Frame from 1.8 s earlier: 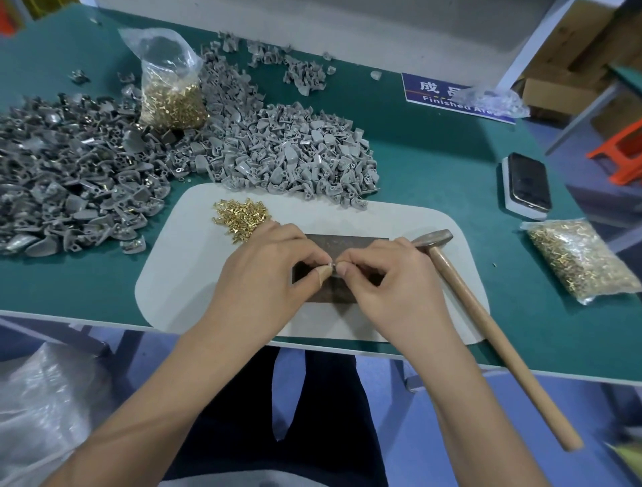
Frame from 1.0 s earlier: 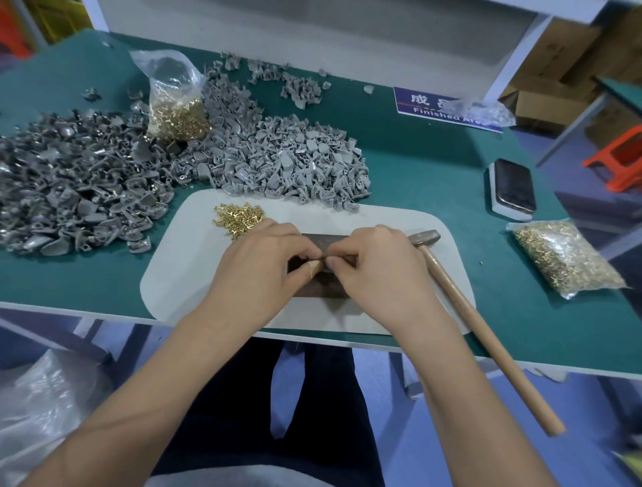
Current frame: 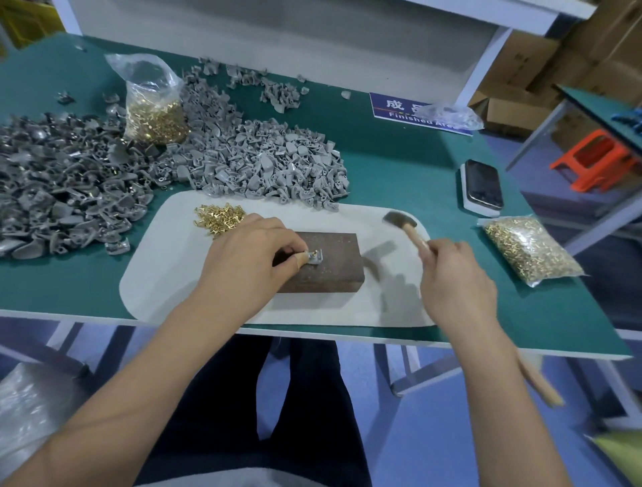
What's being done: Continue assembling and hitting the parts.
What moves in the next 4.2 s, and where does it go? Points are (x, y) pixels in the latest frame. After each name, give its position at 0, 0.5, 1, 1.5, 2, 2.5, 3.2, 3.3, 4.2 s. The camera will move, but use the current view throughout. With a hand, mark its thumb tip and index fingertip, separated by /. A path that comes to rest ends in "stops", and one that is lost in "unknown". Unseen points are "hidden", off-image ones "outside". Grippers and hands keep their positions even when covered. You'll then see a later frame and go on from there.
hammer with wooden handle: (456, 283) (395, 274) (397, 263) (399, 262) (466, 288) (450, 305) stops
small gray metal part: (314, 257) (314, 256) (312, 256) (310, 256) (311, 256) (312, 253) (127, 250) (120, 245) hidden
left hand: (307, 254)/(305, 255) (307, 251)/(305, 250) (306, 253)/(302, 252) (304, 250)/(299, 251) (304, 253)/(301, 252) (299, 256)/(299, 255) (111, 247)/(120, 242) (101, 240)/(113, 234) (241, 193)/(247, 183)
right hand: (430, 247)/(428, 254) (370, 248)/(350, 243) (378, 243)/(361, 244) (375, 243)/(362, 239) (442, 254)/(439, 238) (334, 252)/(330, 244) (138, 246)/(134, 244) (119, 244)/(114, 237) (295, 185)/(292, 192)

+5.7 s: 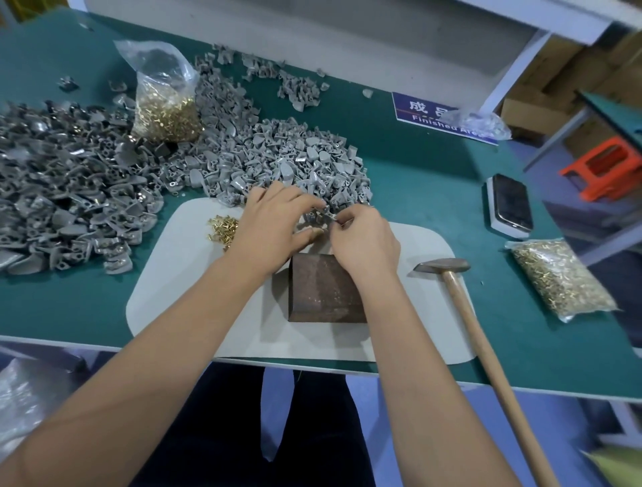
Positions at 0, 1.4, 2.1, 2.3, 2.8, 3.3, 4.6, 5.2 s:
small gray metal part: hidden hidden (272, 208) (324, 241) (335, 281) stops
left hand: (320, 232)/(322, 201) (235, 203)/(248, 183) (266, 198)/(268, 194) (315, 235)/(317, 234) (331, 276)/(330, 272) (329, 279)/(324, 277) (331, 280)/(329, 275) (327, 278)/(328, 272)
right hand: (337, 221)/(335, 218) (272, 243)/(268, 235) (343, 202)/(335, 191) (370, 225)/(365, 225) (338, 276)/(333, 276) (333, 274)/(326, 279) (340, 282)/(332, 286) (338, 277)/(334, 286)

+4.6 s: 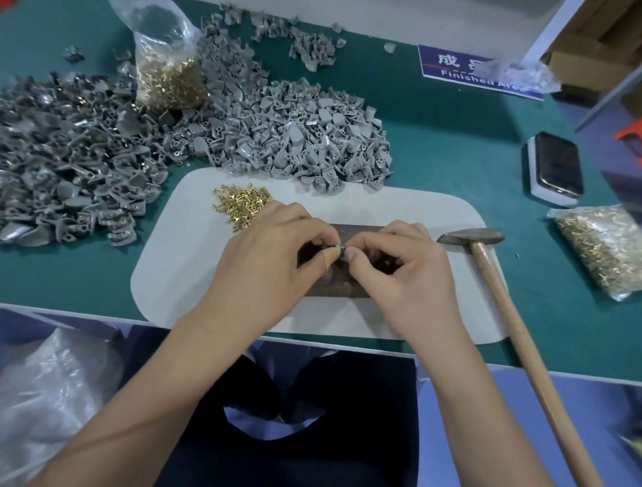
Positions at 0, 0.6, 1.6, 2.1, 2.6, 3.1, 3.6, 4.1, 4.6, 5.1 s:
hammer with wooden handle: (522, 336) (522, 336) (455, 288) (437, 261) (433, 270) (437, 277) (418, 294) (420, 299) (433, 293) (435, 287)
right hand: (350, 254)/(342, 258) (349, 249)/(344, 259) (433, 272)/(411, 258) (424, 239)/(401, 217) (424, 254)/(392, 227) (424, 252)/(408, 223) (402, 262)/(400, 234) (407, 268)/(400, 240) (414, 267)/(403, 236) (421, 255)/(412, 224)

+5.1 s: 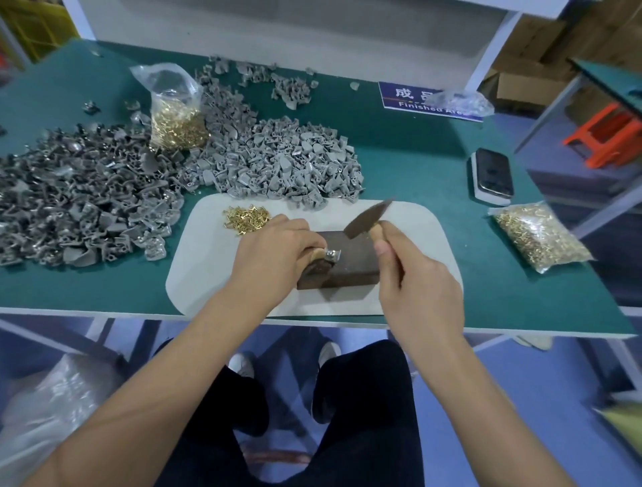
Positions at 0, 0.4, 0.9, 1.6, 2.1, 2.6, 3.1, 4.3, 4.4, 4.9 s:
hammer with wooden handle: (398, 266) (452, 311) (434, 288) stops
small gray metal part: (331, 256) (333, 253) (185, 254) (163, 259) (147, 262) stops
small gray metal part: hidden hidden hidden hidden hidden (241, 193) (246, 199) (243, 219) (246, 220) (327, 245)
left hand: (326, 246)/(324, 244) (323, 248)/(323, 247) (175, 264)/(174, 256) (197, 238)/(199, 227) (248, 189)/(240, 183) (247, 191)/(240, 188) (254, 203)/(246, 201) (237, 225)/(238, 217) (241, 225)/(241, 217) (318, 248)/(319, 247)
right hand: (384, 241)/(377, 222) (407, 258)/(398, 238) (193, 252)/(187, 252) (216, 212)/(211, 214) (291, 194)/(301, 221) (271, 208)/(276, 229) (266, 240)/(269, 243) (269, 237)/(271, 233) (278, 224)/(270, 218) (375, 235)/(359, 233)

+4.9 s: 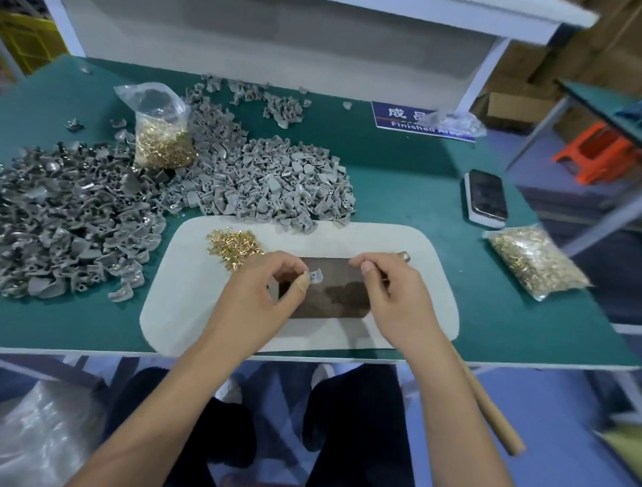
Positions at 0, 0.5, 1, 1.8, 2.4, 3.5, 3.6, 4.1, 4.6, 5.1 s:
hammer with wooden handle: (463, 367) (463, 367) (463, 367) (463, 367) (463, 367) (458, 317) (449, 307) (406, 321) (415, 313) (403, 300)
small gray metal part: (315, 276) (327, 285) (321, 284) (319, 284) (320, 284) (328, 286) stops
left hand: (306, 279)/(307, 279) (318, 286)/(316, 283) (317, 287)/(316, 283) (314, 288)/(315, 281) (316, 285)/(318, 279) (322, 281)/(318, 278) stops
right hand: (367, 265)/(350, 263) (345, 276)/(343, 266) (327, 282)/(324, 281) (329, 277)/(322, 281) (327, 274)/(320, 278) (430, 285)/(437, 285) (428, 275)/(424, 273) (383, 288)/(372, 286) (361, 266)/(368, 277) (372, 261)/(365, 250)

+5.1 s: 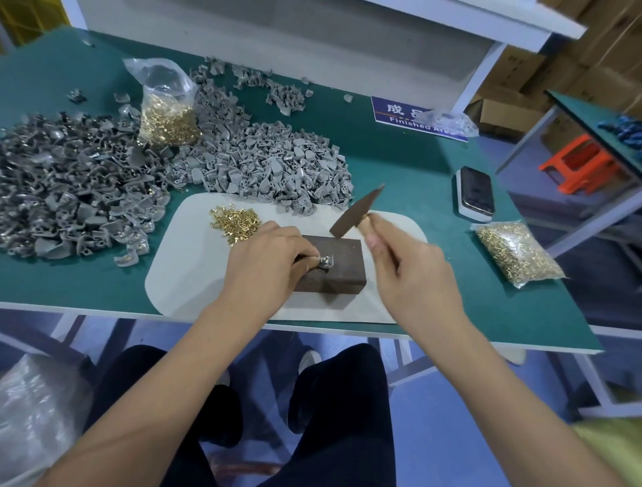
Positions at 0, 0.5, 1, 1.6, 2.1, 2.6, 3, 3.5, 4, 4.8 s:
hammer with wooden handle: (399, 261) (403, 265) (420, 272) (421, 272) (395, 286) (423, 273) (425, 297) stops
small gray metal part: (325, 262) (325, 262) (325, 263) (325, 264) (322, 263) (323, 264) (321, 255) (140, 280) (112, 271) (140, 243)
left hand: (317, 255)/(315, 253) (319, 253)/(317, 253) (319, 254)/(316, 254) (320, 251)/(318, 250) (320, 253)/(320, 251) (316, 254)/(317, 253) (308, 255)/(312, 252) (129, 289)/(128, 282) (92, 280)/(92, 273) (246, 224)/(249, 222)
right hand: (370, 235)/(364, 225) (379, 243)/(371, 224) (373, 246)/(366, 222) (376, 241)/(364, 218) (363, 263)/(353, 244) (410, 255)/(403, 233) (335, 257)/(330, 244) (151, 275)/(147, 274) (126, 265)/(119, 258) (299, 215)/(294, 217)

